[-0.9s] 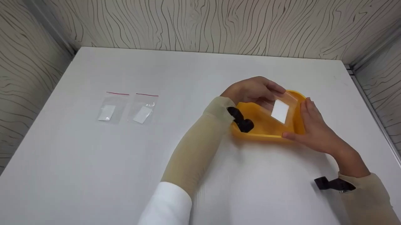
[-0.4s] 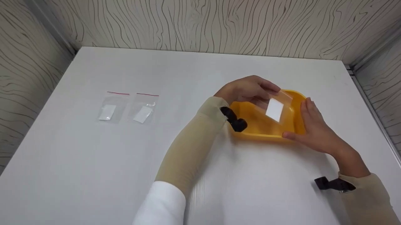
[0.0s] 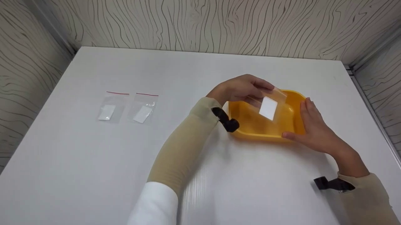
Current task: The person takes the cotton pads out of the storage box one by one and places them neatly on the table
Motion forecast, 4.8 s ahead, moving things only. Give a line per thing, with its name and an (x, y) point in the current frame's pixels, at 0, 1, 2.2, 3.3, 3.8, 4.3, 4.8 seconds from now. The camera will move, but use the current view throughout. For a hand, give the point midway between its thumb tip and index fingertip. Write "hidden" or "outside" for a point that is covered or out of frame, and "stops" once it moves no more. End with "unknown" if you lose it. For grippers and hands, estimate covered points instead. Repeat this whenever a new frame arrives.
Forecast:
clear zip bag with white cotton pad: (268, 107) (253, 103) (228, 104) (208, 104) (199, 106) (189, 107) (184, 109)
left hand: (274, 99) (258, 95) (234, 97) (213, 98) (204, 99) (192, 101) (187, 104)

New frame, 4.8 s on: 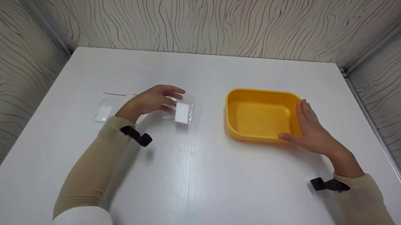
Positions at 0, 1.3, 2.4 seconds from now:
clear zip bag with white cotton pad: (182, 111) (172, 115) (173, 116)
left hand: (185, 105) (177, 111) (173, 109)

